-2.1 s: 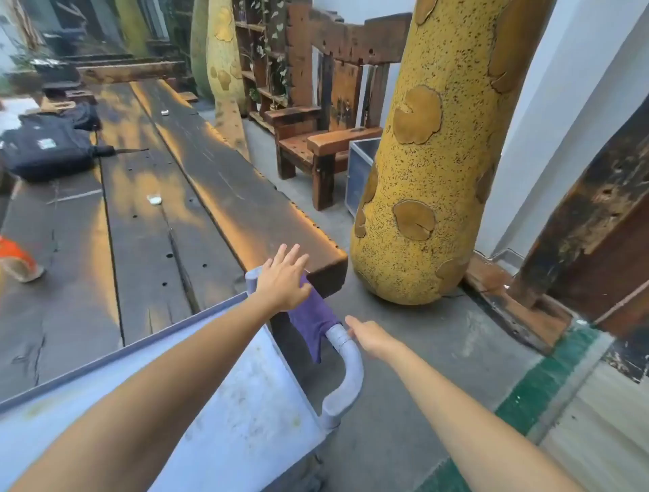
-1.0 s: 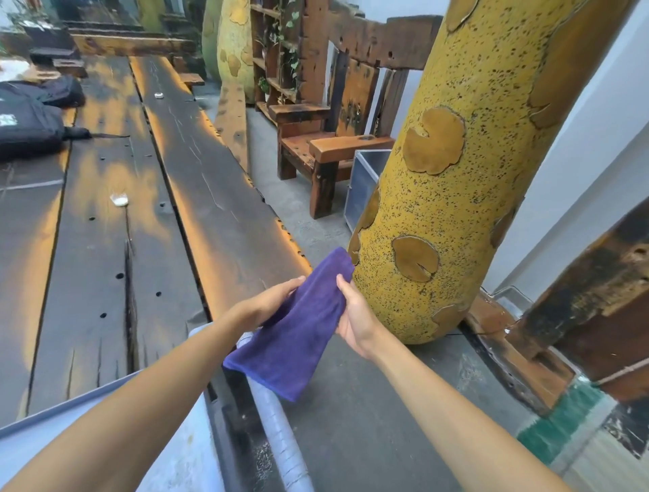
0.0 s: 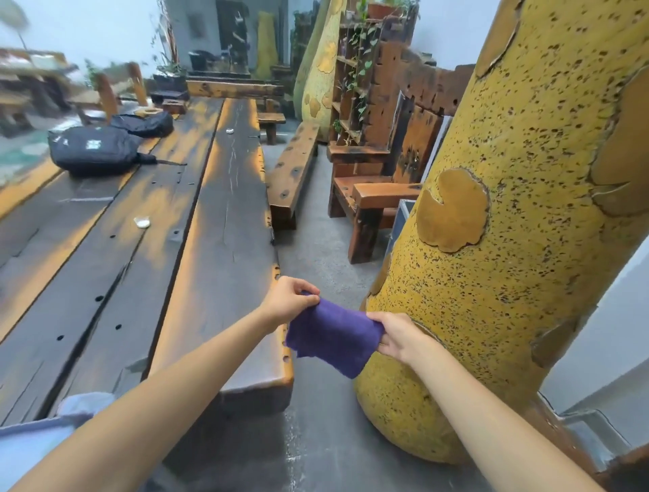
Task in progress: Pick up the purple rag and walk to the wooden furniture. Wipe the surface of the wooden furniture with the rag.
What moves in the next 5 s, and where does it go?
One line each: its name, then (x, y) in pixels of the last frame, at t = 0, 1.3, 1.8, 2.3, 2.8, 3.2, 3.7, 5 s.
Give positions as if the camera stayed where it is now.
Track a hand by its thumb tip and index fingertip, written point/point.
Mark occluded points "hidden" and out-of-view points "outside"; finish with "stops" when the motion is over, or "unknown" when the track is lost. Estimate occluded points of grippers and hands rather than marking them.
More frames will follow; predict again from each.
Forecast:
purple rag: (335, 336) (330, 188) (336, 164) (348, 136) (362, 100) (365, 98) (376, 79) (401, 69)
left hand: (317, 297)/(319, 297) (315, 182)/(312, 182) (322, 159)/(321, 159) (335, 127)/(337, 129) (352, 94)/(355, 96) (358, 89)/(361, 91) (373, 70)/(376, 72) (394, 61)/(396, 66)
right hand: (366, 319)/(364, 320) (347, 179)/(349, 183) (353, 157)/(355, 162) (365, 126)/(361, 129) (379, 97)/(374, 96) (381, 93)/(379, 93) (393, 76)/(392, 74) (397, 75)/(400, 66)

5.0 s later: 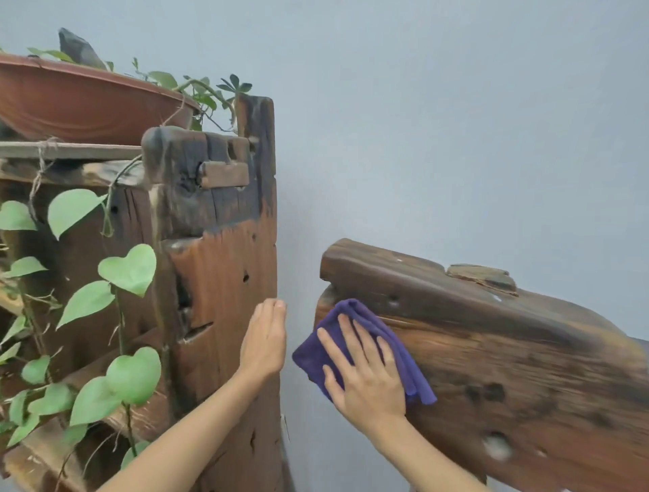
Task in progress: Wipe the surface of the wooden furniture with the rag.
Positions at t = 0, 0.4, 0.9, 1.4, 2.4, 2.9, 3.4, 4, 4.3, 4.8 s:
purple rag: (360, 345) (346, 297) (380, 282) (394, 276) (378, 334) (370, 366) (358, 281) (382, 286) (447, 313) (542, 317)
left hand: (278, 306)/(289, 316) (303, 260)/(336, 270) (354, 195)/(382, 232) (343, 207)/(373, 231) (272, 293)/(296, 312) (327, 258)/(353, 267) (330, 260)/(351, 266) (328, 263)/(348, 274) (357, 220)/(349, 238) (436, 261)/(413, 260)
right hand: (330, 364)/(332, 326) (310, 306)/(312, 271) (377, 244)/(382, 242) (381, 234)/(393, 252) unknown

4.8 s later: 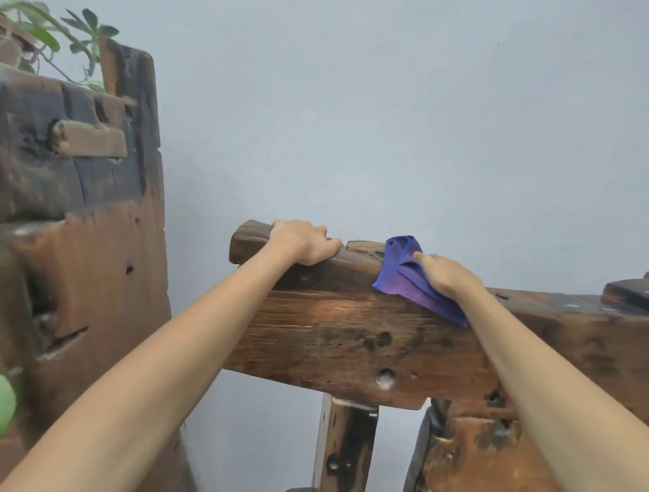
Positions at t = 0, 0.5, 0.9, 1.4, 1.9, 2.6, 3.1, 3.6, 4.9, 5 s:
purple rag: (411, 278) (312, 305) (420, 324) (346, 282) (489, 367) (523, 333) (454, 289) (515, 309) (591, 311) (579, 306)
left hand: (338, 238)/(316, 239) (332, 241)/(315, 241) (335, 237)/(317, 240) (324, 238)/(314, 240) (328, 237)/(314, 248) (447, 258)/(425, 272) (445, 249)/(421, 261) (445, 260)/(413, 266) (441, 263)/(414, 271) (441, 263)/(414, 272)
right hand: (421, 252)/(422, 264) (285, 319)/(321, 282) (403, 336)/(435, 299) (310, 308)/(332, 270) (482, 391)/(471, 350) (508, 356)/(521, 317) (447, 262)/(440, 277) (524, 315)/(502, 292) (600, 312)/(605, 305) (582, 296)/(588, 304)

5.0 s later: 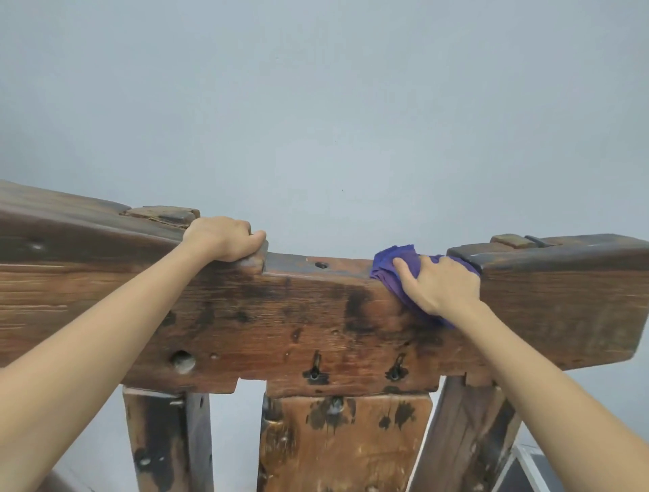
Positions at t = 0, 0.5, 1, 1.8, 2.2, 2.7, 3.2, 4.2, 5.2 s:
purple rag: (406, 272) (304, 262) (312, 284) (263, 343) (331, 331) (495, 309) outside (573, 331) (437, 355)
left hand: (259, 230)/(240, 242) (253, 226)/(243, 232) (253, 228)/(241, 235) (256, 232)/(243, 237) (265, 240)/(250, 247) (436, 253)/(409, 262) (422, 256)/(411, 270) (424, 257)/(411, 271) (439, 265)/(420, 280)
right hand: (399, 260)/(422, 270) (294, 248)/(305, 256) (282, 304)/(291, 265) (251, 370)/(232, 345) (333, 347)/(314, 328) (494, 318)/(481, 299) (627, 296)/outside (565, 347)/(556, 328) (433, 371)/(435, 346)

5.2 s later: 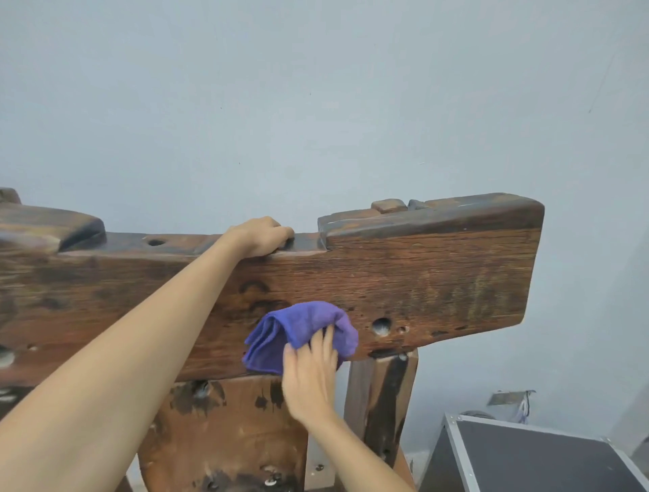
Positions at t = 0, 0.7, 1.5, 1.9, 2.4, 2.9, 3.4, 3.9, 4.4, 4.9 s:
purple rag: (299, 331) (535, 194) (536, 284) (488, 207) (418, 195) (370, 211) (332, 224) (462, 195) (435, 200) (424, 195)
left hand: (291, 235)/(278, 253) (308, 226)/(311, 238) (328, 191)/(331, 226) (326, 187)/(335, 229) (295, 166)/(322, 216) (263, 223)/(255, 239) (262, 220)/(255, 234) (264, 223)/(254, 242) (268, 232)/(256, 245) (268, 231)/(258, 244)
right hand: (292, 347)/(299, 322) (526, 200)/(513, 196) (515, 245)/(501, 261) (468, 184)/(452, 194) (355, 199)/(341, 187) (323, 205)/(328, 219) (322, 223)/(312, 204) (468, 179)/(473, 199) (425, 205)/(433, 200) (415, 190)/(423, 208)

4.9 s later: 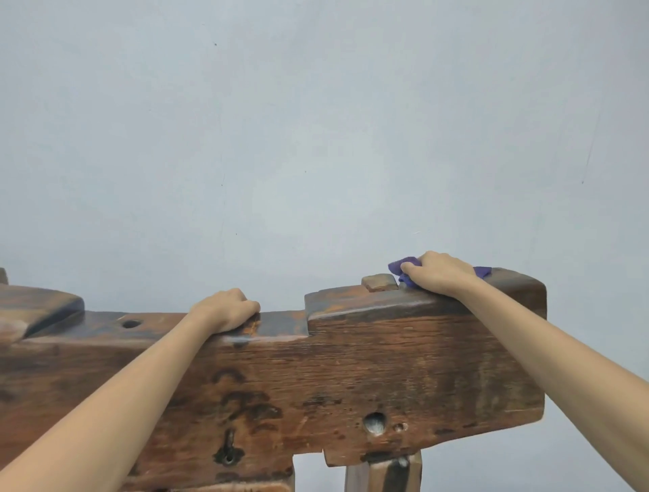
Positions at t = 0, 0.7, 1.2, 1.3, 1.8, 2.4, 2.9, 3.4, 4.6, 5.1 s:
purple rag: (416, 271) (390, 272) (370, 273) (372, 275) (362, 290) (293, 300) (289, 300) (248, 307) (204, 320) (199, 315)
left hand: (253, 308)/(241, 323) (254, 308)/(245, 324) (248, 309)/(238, 320) (249, 309)/(236, 320) (256, 307)/(242, 323) (245, 306)/(237, 319) (205, 314)/(214, 309) outside outside outside
right hand: (406, 266)/(416, 284) (346, 282)/(354, 288) (383, 270)/(374, 289) (385, 270)/(375, 290) (341, 281)/(353, 295) (277, 317)/(273, 315) (233, 308)/(239, 300) (159, 306)/(179, 332) (191, 305)/(204, 318) (149, 318)/(162, 338)

